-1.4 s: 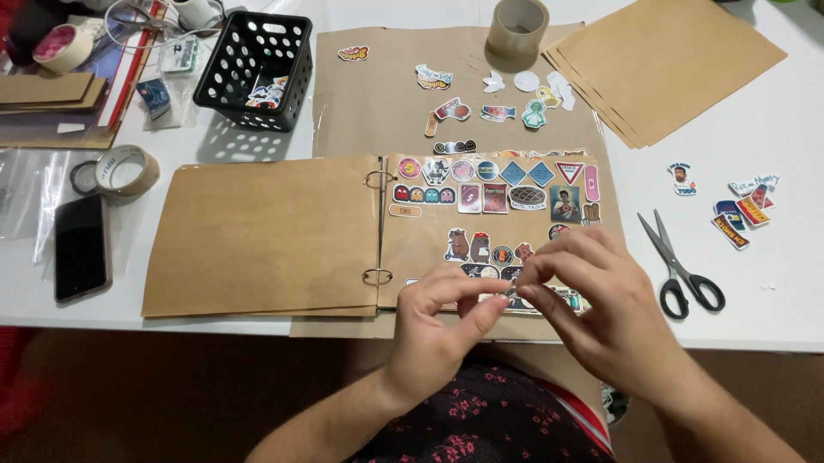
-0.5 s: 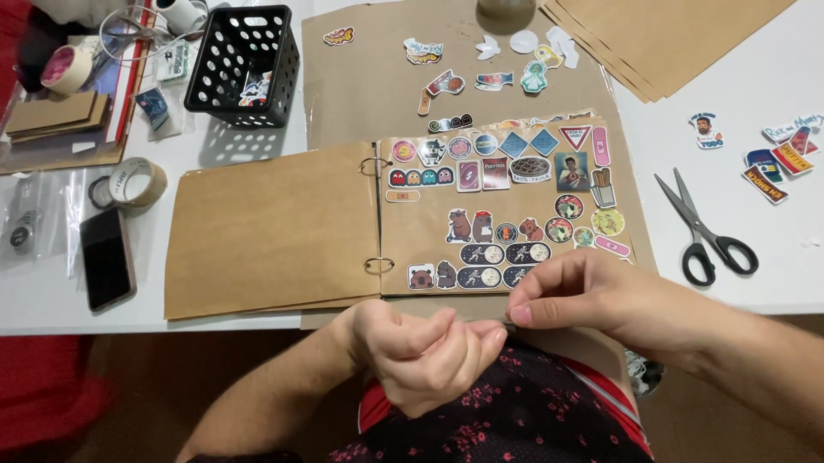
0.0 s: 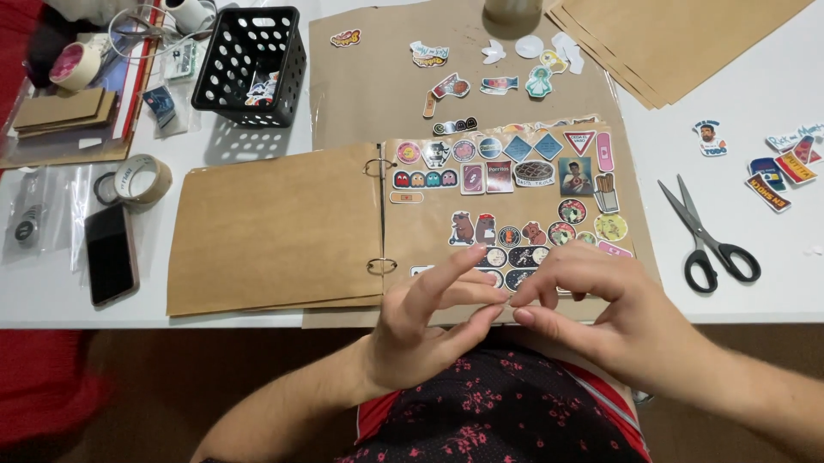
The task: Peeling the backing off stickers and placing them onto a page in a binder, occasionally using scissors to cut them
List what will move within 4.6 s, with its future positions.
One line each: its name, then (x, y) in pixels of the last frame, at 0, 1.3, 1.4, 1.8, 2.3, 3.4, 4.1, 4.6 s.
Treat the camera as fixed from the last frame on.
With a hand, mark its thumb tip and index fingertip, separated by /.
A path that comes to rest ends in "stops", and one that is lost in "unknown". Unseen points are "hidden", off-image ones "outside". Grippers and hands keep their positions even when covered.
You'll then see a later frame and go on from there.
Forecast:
tan bandage sticker: (430, 105) (430, 105) (430, 105) (432, 100) (417, 94) (478, 368) (476, 347) (573, 267)
left hand: (499, 307)/(475, 251) (496, 285)/(493, 260) (472, 241)/(469, 203) (452, 113)/(423, 104) (413, 102)/(416, 85) (463, 361)/(473, 363) (466, 336)/(482, 343) (551, 305)/(540, 252)
right hand: (519, 314)/(514, 311) (513, 278)/(513, 274) (529, 264)/(531, 258) (625, 251)/(629, 235) (632, 260)/(639, 245) (501, 385)/(508, 370) (514, 358)/(492, 356) (601, 266)/(590, 276)

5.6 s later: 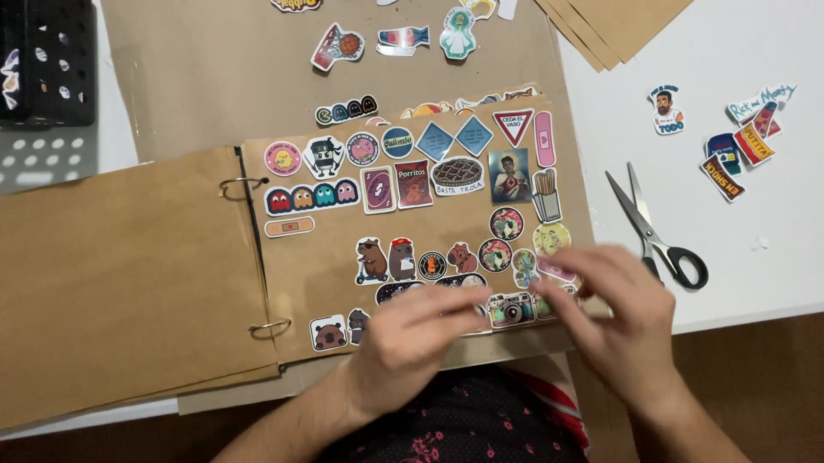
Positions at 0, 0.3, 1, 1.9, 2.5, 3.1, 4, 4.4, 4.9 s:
tan bandage sticker: (482, 296) (524, 164) (511, 152) (64, 179) outside (437, 219) (452, 220) (363, 308) (358, 346)
round red-and-green picture sticker: (506, 224) (506, 224) (504, 222) (280, 105) (189, 67) stops
round red-and-green picture sticker: (496, 255) (496, 255) (496, 255) (496, 255) (496, 255) (496, 255) (487, 257) (428, 214) (196, 24)
left hand: (457, 319)/(484, 320) (501, 284)/(521, 179) (506, 265)/(513, 164) (95, 189)/(14, 183) (53, 209)/outside (465, 324)/(463, 257) (486, 309)/(466, 236) (405, 334)/(358, 330) (269, 358)/(178, 378)
right hand: (536, 287)/(543, 261) (504, 240)/(521, 210) (520, 217)/(522, 215) (300, 110)/(293, 103) (218, 74)/(209, 63) (502, 278)/(501, 250) (496, 252)/(508, 253) (411, 221)/(422, 220) (214, 32)/(217, 38)

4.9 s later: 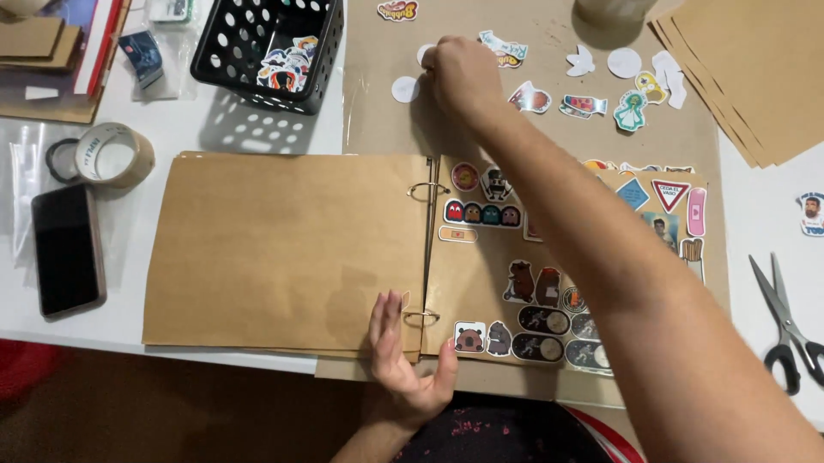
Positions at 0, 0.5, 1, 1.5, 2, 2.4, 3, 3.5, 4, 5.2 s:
tan bandage sticker: (542, 348) (539, 385) (678, 441) (691, 409) (642, 315) stops
left hand: (440, 341)/(391, 332) (533, 390)/(518, 360) (662, 446)/(677, 402) (647, 428)/(642, 366) (656, 410)/(645, 337) (655, 416)/(641, 332) (664, 412)/(647, 331) (696, 422)/(642, 348) (669, 421)/(672, 326) (475, 306)/(449, 266)

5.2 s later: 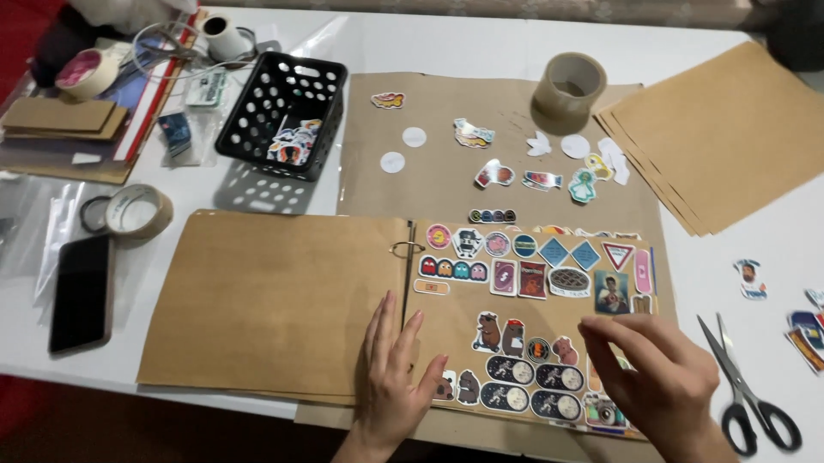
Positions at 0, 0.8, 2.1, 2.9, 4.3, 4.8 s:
black-handled scissors: (742, 391) (742, 391) (742, 391) (742, 391) (727, 373) (739, 394)
left hand: (435, 349)/(411, 311) (211, 155)/(235, 162) (181, 120)/(185, 131) (505, 409)/(516, 405) (591, 417)/(589, 422) (578, 408)/(577, 416)
right hand: (582, 332)/(585, 330) (291, 179)/(276, 157) (285, 177)/(276, 163) (544, 410)/(537, 389) (739, 421)/(748, 387) (750, 433)/(764, 390)

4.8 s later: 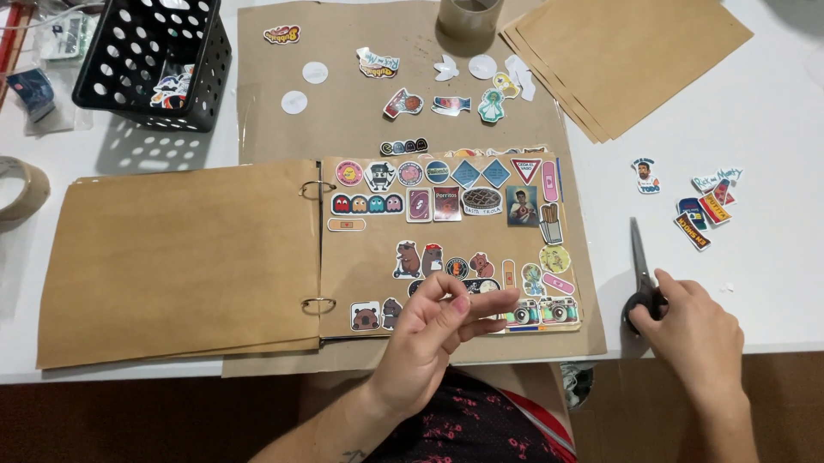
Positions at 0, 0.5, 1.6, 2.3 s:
black-handled scissors: (642, 283) (525, 404) (586, 360) (617, 260)
left hand: (463, 298)/(465, 306) (476, 315)/(479, 323) (473, 321)/(443, 256) (489, 331)/(455, 261)
right hand: (644, 311)/(657, 273) (504, 462)/(508, 424) (554, 371)/(568, 323) (608, 284)/(615, 264)

